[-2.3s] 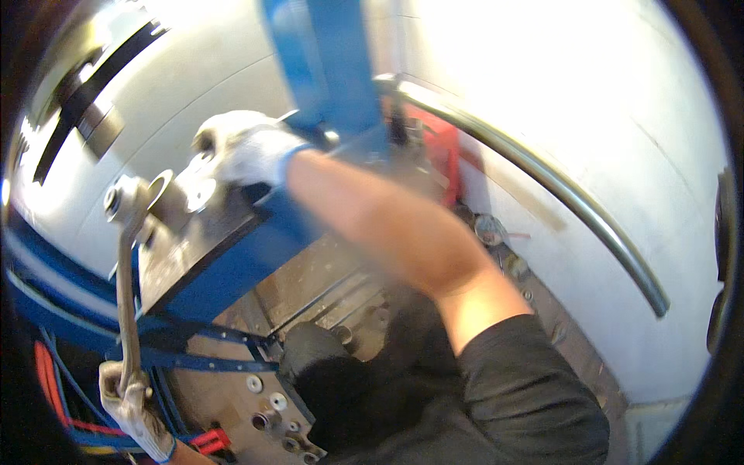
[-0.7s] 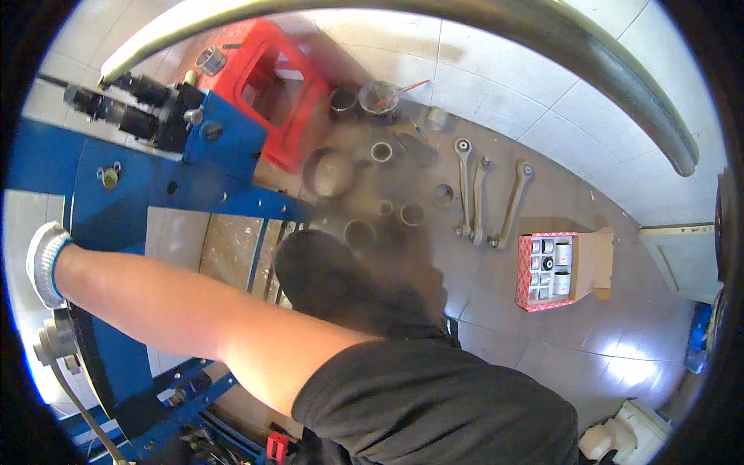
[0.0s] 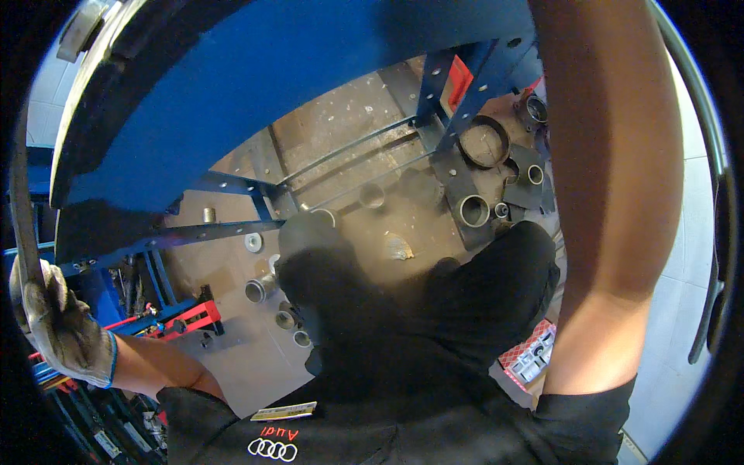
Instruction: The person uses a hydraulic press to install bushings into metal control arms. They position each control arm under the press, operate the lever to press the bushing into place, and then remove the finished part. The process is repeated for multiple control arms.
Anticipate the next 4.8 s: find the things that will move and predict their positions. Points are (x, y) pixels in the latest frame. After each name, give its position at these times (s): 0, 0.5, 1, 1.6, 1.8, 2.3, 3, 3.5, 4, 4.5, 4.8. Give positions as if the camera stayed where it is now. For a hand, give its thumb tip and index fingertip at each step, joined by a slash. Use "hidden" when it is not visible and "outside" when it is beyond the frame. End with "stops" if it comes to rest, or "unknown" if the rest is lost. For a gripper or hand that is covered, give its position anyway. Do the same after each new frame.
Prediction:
metal control arm with ball joint: (20, 186) (63, 137) hidden hidden hidden (47, 132) (67, 126) (26, 175) hidden hidden (100, 6)
left hand: (31, 290)/(28, 263) (57, 278)/(40, 259) (26, 292)/(24, 267) (29, 297)/(26, 261) unknown

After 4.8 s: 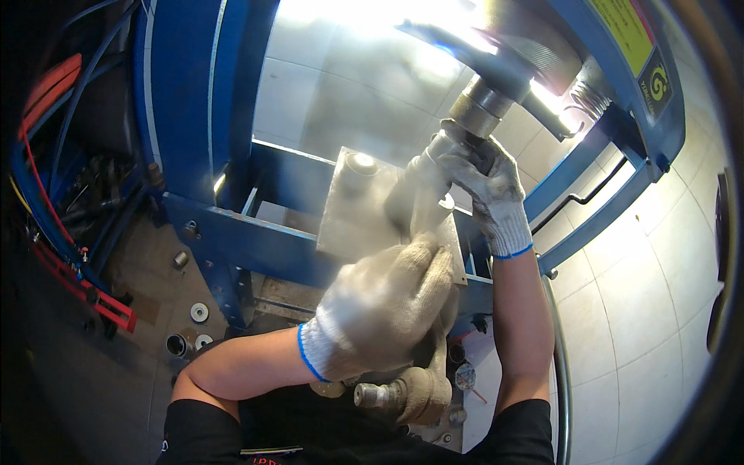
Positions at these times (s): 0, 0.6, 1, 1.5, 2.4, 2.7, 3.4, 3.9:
metal control arm with ball joint: (432, 262) (432, 264) (422, 263) (396, 266) (355, 252) (358, 251) (381, 272) (381, 267)
cylindrical steel press adapter: (467, 142) (461, 135) (461, 141) (441, 138) (424, 132) (424, 132) (435, 139) (431, 137)
long steel pump lever: (561, 372) (561, 372) (561, 372) (561, 372) (554, 378) (587, 387) (590, 354) (595, 359)
left hand: (437, 304)/(442, 257) (443, 317)/(446, 255) (416, 302)/(446, 240) (458, 166)/(435, 136) (434, 160)/(409, 132) (431, 161)/(414, 131) (439, 172)/(430, 148) (432, 167)/(424, 141)
right hand: (442, 164)/(445, 125) (438, 169)/(441, 128) (444, 166)/(442, 126) (430, 171)/(447, 125) (574, 382)/(577, 370) (621, 397)/(609, 398) (616, 347)/(618, 336) (490, 328)/(496, 322)

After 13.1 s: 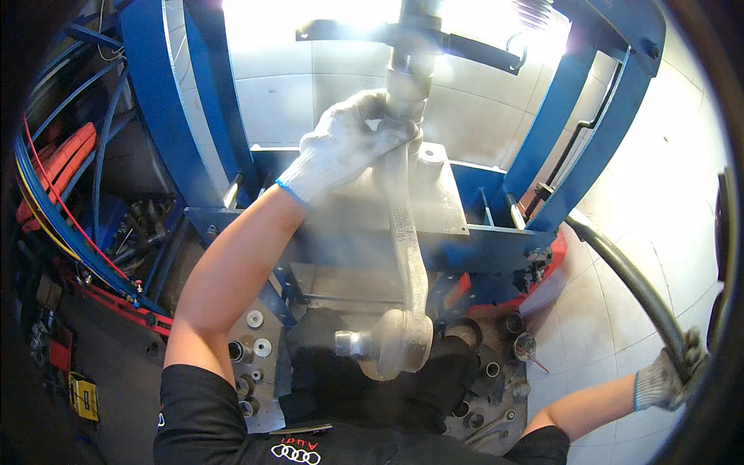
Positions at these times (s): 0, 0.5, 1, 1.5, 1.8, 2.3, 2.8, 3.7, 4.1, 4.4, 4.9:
metal control arm with ball joint: (405, 238) (367, 235) (379, 248) (406, 252) (403, 250) (418, 246) (408, 246) (395, 239) (400, 241) stops
long steel pump lever: (643, 291) (626, 337) (638, 319) (646, 271) (599, 308) (639, 295) (648, 286) (639, 316) stops
left hand: (413, 132)/(389, 102) (402, 146)/(375, 105) (410, 166)/(366, 114) (427, 165)/(381, 134) (421, 171)/(384, 136) (422, 176)/(390, 139) (422, 166)/(386, 137) (417, 129)/(395, 110) (420, 129)/(401, 113) stops

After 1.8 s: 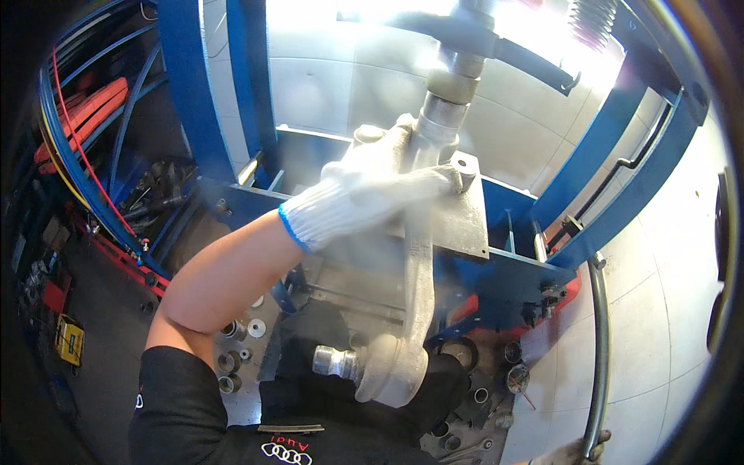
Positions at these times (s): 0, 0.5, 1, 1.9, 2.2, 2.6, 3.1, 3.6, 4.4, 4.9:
metal control arm with ball joint: (418, 258) (435, 257) (424, 255) (413, 245) (417, 248) (422, 251) (419, 250) (419, 249) (384, 239) (410, 245)
long steel pump lever: (602, 355) (642, 348) (653, 340) (639, 370) (639, 370) (639, 370) (639, 370) (639, 370) (650, 382) (672, 298)
left hand: (452, 178)/(419, 136) (453, 183)/(425, 140) (455, 173)/(421, 137) (455, 134)/(435, 112) (457, 134)/(440, 115) (460, 131)/(444, 113) (457, 132)/(444, 116) (458, 134)/(441, 110) (448, 130)/(431, 106) (454, 133)/(438, 110)

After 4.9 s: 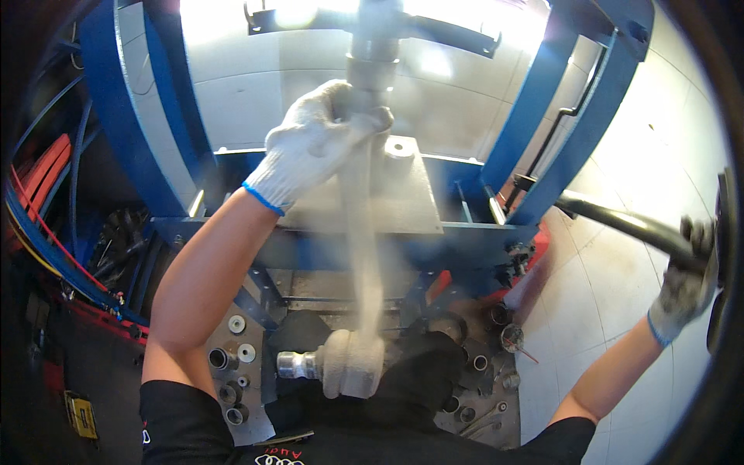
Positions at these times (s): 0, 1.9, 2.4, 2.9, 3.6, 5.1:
metal control arm with ball joint: (364, 238) (360, 243) (361, 239) (383, 245) (403, 246) (394, 261)
long steel pump lever: (645, 229) hidden hidden hidden (629, 302) (633, 312)
left hand: (383, 119)/(366, 100) (338, 133)/(351, 98) (336, 135)/(349, 100) (335, 164)/(337, 108) (405, 244)/(398, 210) (397, 224)/(388, 208)

